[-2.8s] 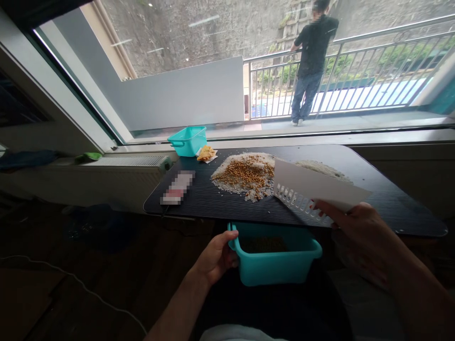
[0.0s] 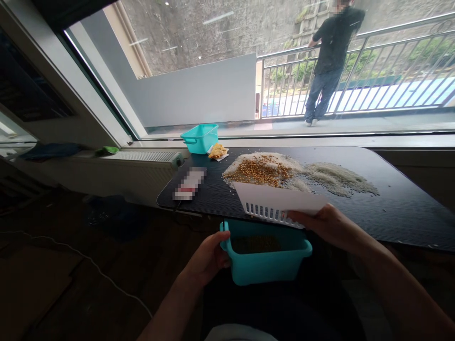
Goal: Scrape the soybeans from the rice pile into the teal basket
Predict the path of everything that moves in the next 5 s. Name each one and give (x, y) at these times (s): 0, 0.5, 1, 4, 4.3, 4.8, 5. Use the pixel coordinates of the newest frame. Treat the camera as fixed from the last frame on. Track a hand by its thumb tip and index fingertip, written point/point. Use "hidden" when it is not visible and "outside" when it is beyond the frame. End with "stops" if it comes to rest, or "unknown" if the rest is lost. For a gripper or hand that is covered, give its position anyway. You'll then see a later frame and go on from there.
white slotted plastic scraper: (277, 204) (330, 194) (317, 190) (299, 190) (304, 191) (277, 208) (285, 199)
teal plastic basket: (266, 253) (279, 256) (283, 257) (279, 254) (278, 254) (267, 252) (265, 251)
left hand: (234, 231)/(223, 243) (244, 231)/(233, 242) (249, 232)/(237, 241) (245, 230)/(234, 241) (244, 230)/(234, 240) (236, 229)/(225, 240) (234, 229)/(224, 239)
right hand: (286, 211)/(284, 210) (329, 204)/(329, 213) (318, 198)/(318, 206) (302, 201)/(303, 210) (304, 203)/(307, 212) (283, 219)/(281, 218) (286, 213)/(288, 220)

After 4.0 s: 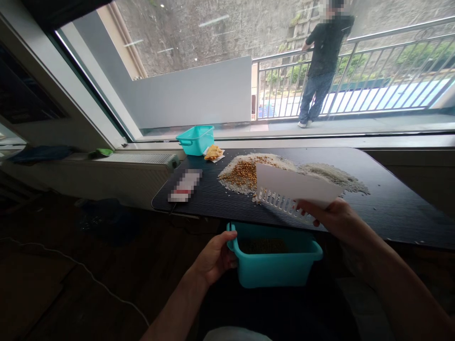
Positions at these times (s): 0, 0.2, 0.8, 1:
white slotted plastic scraper: (294, 191) (298, 192) (272, 209) (280, 200)
teal plastic basket: (274, 255) (274, 255) (263, 253) (261, 252)
left hand: (241, 232)/(230, 243) (240, 232)/(230, 242) (231, 231)/(221, 242) (230, 231)/(221, 242)
right hand: (297, 202)/(298, 211) (299, 204)/(301, 213) (278, 220)/(276, 219) (280, 214)/(283, 221)

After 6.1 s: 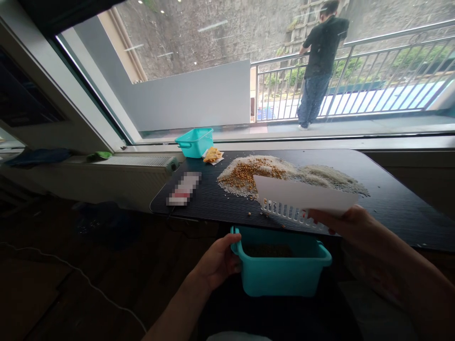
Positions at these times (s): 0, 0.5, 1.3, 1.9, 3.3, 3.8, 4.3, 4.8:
white slotted plastic scraper: (303, 201) (331, 212) (270, 204) (305, 201) (315, 200) (311, 202) (308, 204) (304, 205)
teal plastic basket: hidden (281, 261) (260, 253) (269, 256) (287, 265) stops
right hand: (304, 210)/(308, 217) (336, 225)/(337, 225) (277, 217)/(273, 213) (305, 215)/(309, 227) (312, 210)/(317, 221) unknown

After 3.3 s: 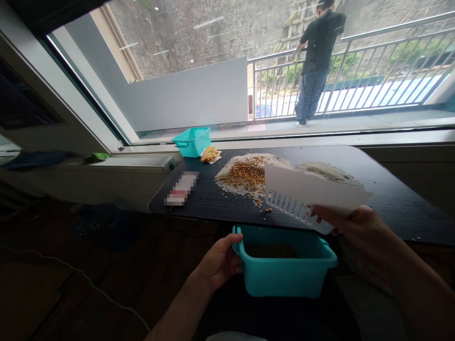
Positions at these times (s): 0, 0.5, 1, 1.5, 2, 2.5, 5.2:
white slotted plastic scraper: (311, 197) (308, 199) (304, 200) (301, 202) (322, 194) (302, 185) (292, 205)
teal plastic basket: (284, 261) (284, 261) (284, 261) (284, 260) hidden hidden (271, 255)

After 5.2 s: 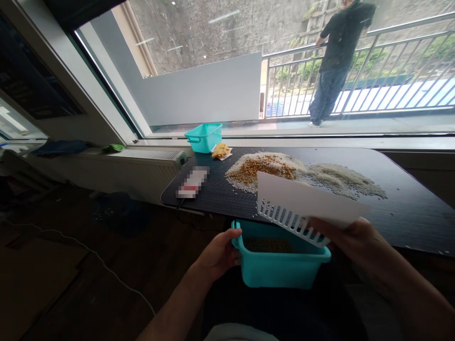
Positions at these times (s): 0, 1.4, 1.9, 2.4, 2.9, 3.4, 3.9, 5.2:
white slotted plastic scraper: (306, 207) (307, 178) (318, 186) (329, 198) (333, 189) (310, 192) (291, 196) hidden
teal plastic basket: (280, 255) (291, 261) (295, 263) (296, 264) (286, 257) (282, 256) (279, 252) (273, 245)
left hand: (246, 228)/(234, 241) (256, 231)/(243, 240) (257, 232)/(244, 242) (258, 234)/(245, 244) (254, 235)/(242, 245) (249, 229)/(241, 233) (255, 274)/(258, 266) (250, 249)/(234, 218)
right hand: (306, 222)/(306, 229) (309, 189)/(313, 197) (316, 196)/(319, 202) (325, 211)/(328, 222) (335, 200)/(321, 214) (312, 214)/(308, 216) (294, 215)/(289, 212) unknown

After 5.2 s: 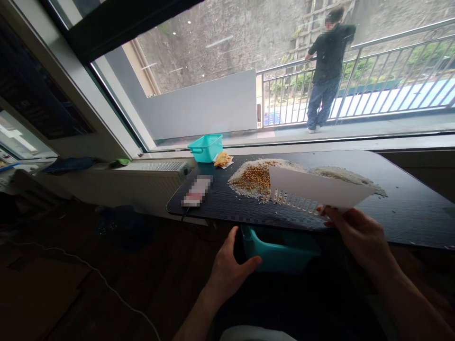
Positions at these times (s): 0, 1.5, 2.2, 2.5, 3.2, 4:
white slotted plastic scraper: hidden (290, 196) (291, 196) (294, 194) (311, 181) (306, 184)
teal plastic basket: (279, 250) (252, 247) (252, 247) (254, 247) (256, 251) (269, 257)
left hand: (256, 255)/(239, 224) (219, 243)/(220, 232) (225, 231)/(217, 228) (220, 232)/(212, 226) (241, 258)/(255, 260) (255, 260)/(269, 261)

